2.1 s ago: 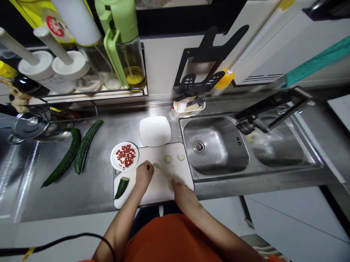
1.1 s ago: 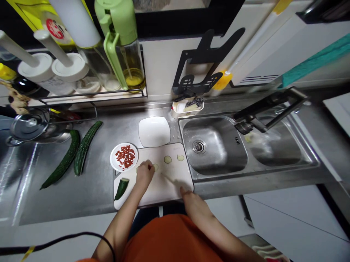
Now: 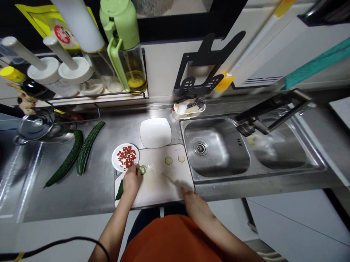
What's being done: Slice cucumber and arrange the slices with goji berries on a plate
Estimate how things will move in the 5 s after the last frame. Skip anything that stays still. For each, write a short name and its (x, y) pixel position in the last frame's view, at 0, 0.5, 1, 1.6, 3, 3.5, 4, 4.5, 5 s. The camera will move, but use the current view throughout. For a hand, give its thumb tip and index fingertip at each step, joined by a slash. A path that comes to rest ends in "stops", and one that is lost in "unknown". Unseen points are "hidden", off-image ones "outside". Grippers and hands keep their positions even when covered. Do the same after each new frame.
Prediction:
kitchen knife with black handle: (174, 183) (175, 183) (175, 183) (175, 183) (170, 178) (167, 177) (167, 178) (170, 181) (172, 183)
thin cucumber slice: (168, 160) (168, 160) (170, 160) (170, 161) (155, 169) (155, 169) (155, 169) (155, 169) (146, 168)
left hand: (138, 170)/(139, 168) (165, 161)/(166, 157) (167, 160)/(168, 159) (169, 160)/(169, 159) (150, 170)/(153, 170) (150, 169)/(152, 169) (150, 169)/(152, 169) (151, 168)/(152, 170) (143, 170)/(143, 172)
right hand: (193, 199)/(182, 193) (193, 199)/(182, 191) (193, 198)/(182, 190) (193, 198)/(182, 191) (185, 192)/(176, 187) (180, 190)/(172, 185) (179, 189)/(171, 184) (186, 194)/(177, 189) (190, 198)/(180, 192)

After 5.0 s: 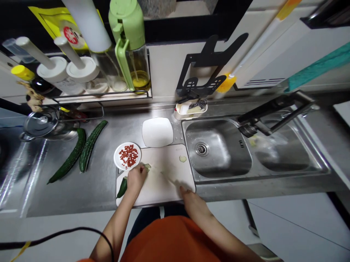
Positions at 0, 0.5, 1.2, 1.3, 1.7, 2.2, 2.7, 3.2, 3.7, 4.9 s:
kitchen knife with black handle: (173, 183) (175, 184) (187, 162) (187, 161) (186, 161) (186, 177) stops
white square plate: (157, 132) (157, 132) (157, 132) (157, 132) (157, 132) (158, 133) (158, 132) (162, 146) (165, 164) (164, 164)
left hand: (144, 169)/(145, 170) (139, 170)/(139, 171) (139, 171)/(140, 170) (139, 171)/(139, 170) (139, 170)/(139, 169) (147, 138)/(143, 137) (146, 136)/(144, 137) (149, 152)/(147, 152) (153, 170)/(151, 172) (140, 172)/(138, 167)
right hand: (191, 197)/(181, 192) (187, 197)/(178, 187) (187, 179)/(186, 167) (186, 179)/(185, 167) (185, 177)/(184, 166) (175, 135)/(174, 132) (174, 133)/(172, 131) (180, 148)/(178, 143) (183, 164)/(182, 161) (182, 168)/(183, 162)

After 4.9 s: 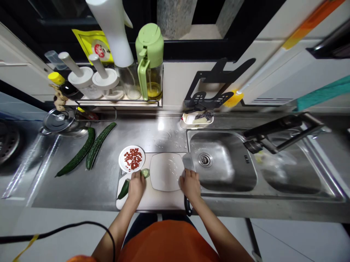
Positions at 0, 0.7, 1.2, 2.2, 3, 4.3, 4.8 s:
thin cucumber slice: (145, 172) (146, 173) (158, 175) (164, 172) (168, 159) stops
left hand: (142, 175)/(141, 170) (143, 174)/(144, 173) (155, 178)/(155, 177) (162, 169)/(162, 166) (165, 155)/(167, 154) (161, 169)/(166, 160) (162, 169)/(167, 160)
right hand: (184, 177)/(185, 171) (184, 177)/(186, 170) (163, 177)/(159, 170) (171, 175)/(168, 173) (172, 164)/(169, 164) (171, 174)/(166, 166) (171, 174)/(166, 166)

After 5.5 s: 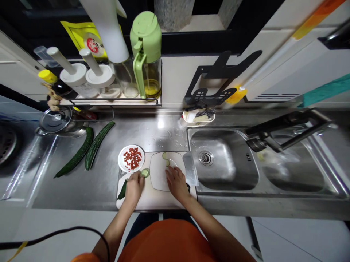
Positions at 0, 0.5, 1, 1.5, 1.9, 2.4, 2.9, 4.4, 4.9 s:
thin cucumber slice: (145, 172) (145, 172) (143, 172) (158, 171) (160, 174) (163, 175) (163, 169) (166, 159) (166, 159)
left hand: (142, 177)/(142, 174) (143, 176)/(143, 172) (144, 174)/(144, 174) (158, 172)/(157, 170) (158, 170)/(158, 175) (161, 169)/(160, 172) (161, 168)/(160, 165) (162, 160)/(164, 158) (162, 162)/(164, 160)
right hand: (169, 178)/(165, 171) (168, 180)/(164, 174) (167, 178)/(163, 174) (161, 172)/(159, 172) (164, 174)/(163, 176) (166, 173)/(165, 177) (168, 171)/(166, 176) (170, 156)/(171, 156) (172, 156)/(173, 156)

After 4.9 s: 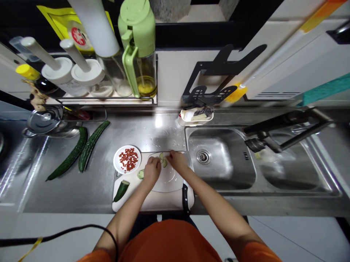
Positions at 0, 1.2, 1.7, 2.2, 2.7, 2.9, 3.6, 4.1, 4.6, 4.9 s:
thin cucumber slice: (141, 174) (141, 174) (141, 175) (135, 176) (148, 183) (151, 182) (156, 181) (171, 175) (174, 172) (175, 172)
left hand: (159, 163)/(161, 161) (138, 178)/(138, 174) (138, 178)/(139, 177) (136, 178)/(136, 176) (148, 183)/(147, 181) (148, 180)/(149, 179) (153, 178)/(154, 173) (166, 176)/(166, 176) (170, 173)/(171, 175) (169, 173)/(171, 174)
right hand: (169, 157)/(170, 156) (167, 181)/(167, 184) (164, 185)/(164, 188) (158, 183)/(158, 184) (153, 179)/(152, 179) (155, 179)/(154, 179) (162, 180)/(160, 181) (179, 171)/(178, 172) (183, 169)/(181, 169) (181, 168)/(181, 169)

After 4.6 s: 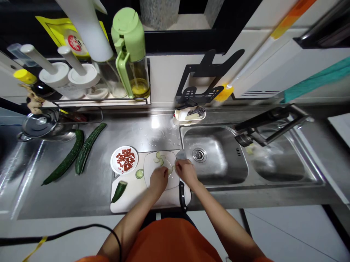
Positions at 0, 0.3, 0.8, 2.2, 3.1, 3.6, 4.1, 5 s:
thin cucumber slice: (139, 174) (139, 174) (139, 174) (139, 174) (139, 174) (140, 173) (140, 173) (146, 182)
left hand: (166, 171)/(168, 172) (166, 171)/(168, 172) (166, 172)/(167, 172) (167, 174)/(169, 171) (137, 177)/(136, 170) (138, 176)/(138, 171) (138, 174)/(138, 171) (145, 181)/(146, 181)
right hand: (178, 166)/(177, 167) (177, 166)/(177, 167) (177, 166)/(177, 166) (179, 178)/(176, 167) (169, 181)/(167, 172) (167, 186)/(165, 176) (165, 187)/(162, 178) (149, 182)/(148, 182)

